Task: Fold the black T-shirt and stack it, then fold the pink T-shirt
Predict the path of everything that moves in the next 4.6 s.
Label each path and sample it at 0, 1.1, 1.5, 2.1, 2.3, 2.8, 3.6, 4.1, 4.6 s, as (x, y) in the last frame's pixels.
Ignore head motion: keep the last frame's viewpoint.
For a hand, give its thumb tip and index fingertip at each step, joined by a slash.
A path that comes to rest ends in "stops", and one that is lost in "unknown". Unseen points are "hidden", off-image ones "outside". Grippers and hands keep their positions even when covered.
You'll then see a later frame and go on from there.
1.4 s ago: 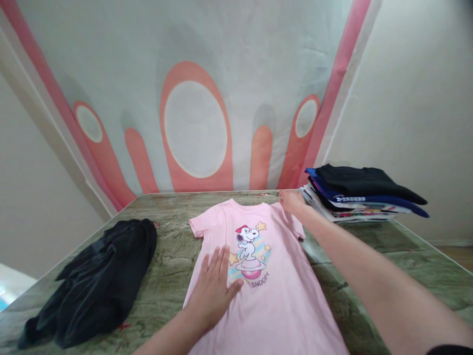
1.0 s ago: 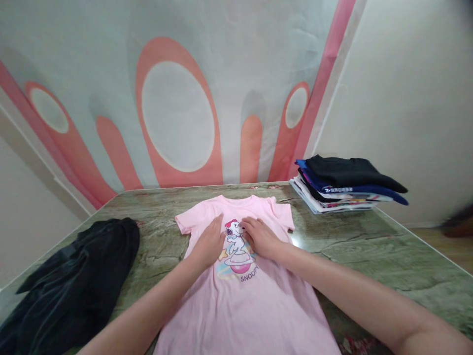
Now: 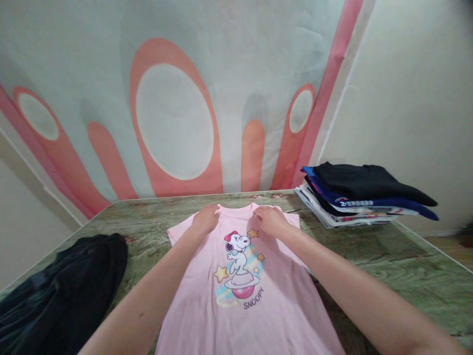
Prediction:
pink Snoopy T-shirt: (243, 286) (244, 280) (239, 277) (239, 277) (240, 273) (241, 272) (242, 279) (244, 312) (246, 264)
left hand: (218, 213)/(220, 209) (212, 208)/(214, 204) (213, 224)/(217, 216) (187, 216)/(178, 226) (194, 225)/(189, 229) (186, 228)/(185, 229) (225, 225)/(228, 218) (216, 271)/(214, 247) (226, 249)/(226, 232)
right hand: (260, 217)/(258, 218) (265, 203)/(268, 205) (272, 198)/(271, 201) (272, 202)/(273, 204) (276, 198)/(276, 198) (264, 223)/(262, 213) (264, 213)/(260, 208) (266, 289)/(252, 266) (267, 244)/(258, 232)

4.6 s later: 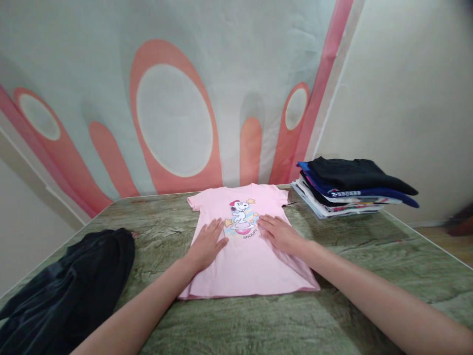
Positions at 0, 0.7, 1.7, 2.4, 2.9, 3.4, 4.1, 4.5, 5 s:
pink Snoopy T-shirt: (245, 242) (235, 277) (235, 277) (235, 277) (235, 277) (235, 277) (237, 273) (241, 261) (246, 261)
left hand: (226, 237)/(226, 222) (244, 253)/(246, 236) (207, 348)/(218, 299) (225, 243)/(223, 227) (233, 247)/(234, 229) (218, 239)/(213, 224) (225, 212)/(226, 206) (222, 211)/(215, 203) (223, 212)/(225, 204)
right hand: (264, 232)/(256, 222) (245, 258)/(241, 237) (290, 319)/(275, 281) (259, 236)/(260, 221) (259, 236)/(256, 222) (264, 236)/(269, 221) (241, 215)/(238, 212) (257, 203)/(257, 197) (265, 199)/(261, 196)

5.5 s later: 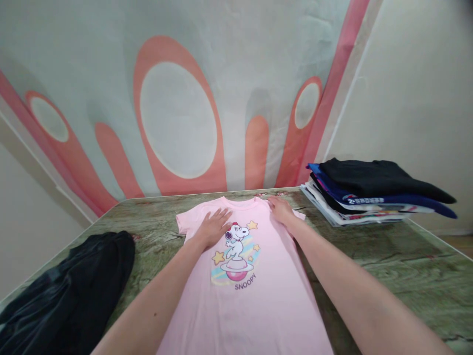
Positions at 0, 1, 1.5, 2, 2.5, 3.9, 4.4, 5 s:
pink Snoopy T-shirt: (238, 277) (237, 261) stops
left hand: (231, 225)/(233, 213) (259, 198)/(258, 200) (258, 201)/(261, 198) (255, 205)/(263, 199) (256, 203)/(260, 198) (255, 198)/(258, 194) (253, 206)/(245, 208) (248, 253)/(252, 236)

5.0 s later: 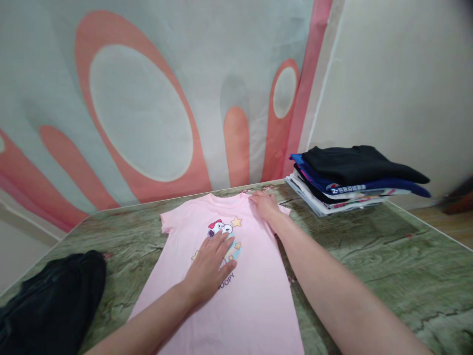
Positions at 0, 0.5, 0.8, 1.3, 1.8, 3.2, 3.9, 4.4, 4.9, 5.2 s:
pink Snoopy T-shirt: (220, 271) (245, 280) (245, 282) (246, 282) (244, 282) (245, 287) stops
left hand: (234, 259)/(237, 240) (216, 250)/(220, 237) (174, 248)/(176, 245) (175, 248)/(177, 250) (174, 248)/(177, 248) (209, 274)/(208, 280) (189, 290)/(197, 286) (202, 317)/(201, 323) (184, 333)/(189, 334) (186, 332)/(195, 323)

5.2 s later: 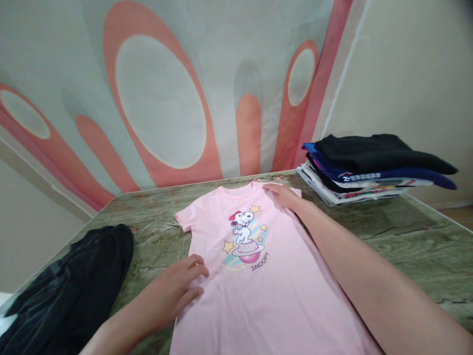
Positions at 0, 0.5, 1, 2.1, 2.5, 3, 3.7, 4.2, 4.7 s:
pink Snoopy T-shirt: (251, 262) (251, 262) (252, 260) (249, 254) (250, 254) (249, 251) (247, 259) (246, 265) (246, 270)
left hand: (200, 288)/(208, 283) (213, 239)/(217, 237) (216, 197)/(219, 198) (230, 203)/(224, 192) (220, 203)/(223, 202) (224, 210)/(227, 207) (228, 236)/(230, 224) (237, 263)/(243, 244) (198, 298)/(199, 262)
right hand: (271, 192)/(263, 188) (272, 192)/(263, 188) (269, 193)/(262, 189) (270, 191)/(263, 188) (268, 193)/(260, 192) (264, 199)/(257, 199) (255, 229)/(250, 226) (247, 264)/(240, 260) (287, 290)/(270, 264)

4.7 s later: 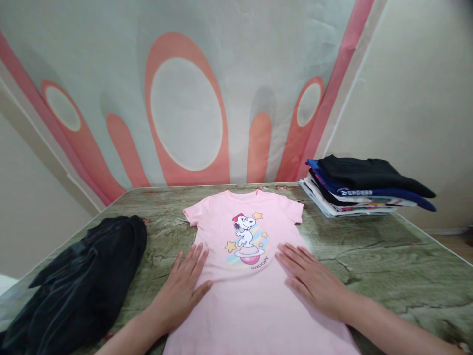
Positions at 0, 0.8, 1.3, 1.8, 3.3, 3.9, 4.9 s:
pink Snoopy T-shirt: (251, 267) (251, 264) (258, 264) (264, 264) (253, 260) (253, 260) (247, 272)
left hand: (210, 286)/(212, 254) (188, 210)/(183, 217) unknown
right hand: (290, 284)/(276, 260) (230, 241)/(228, 244) (241, 229)/(234, 226) (249, 234)/(241, 230) (263, 214)/(258, 207) (260, 222)/(258, 211) (283, 200)/(280, 199)

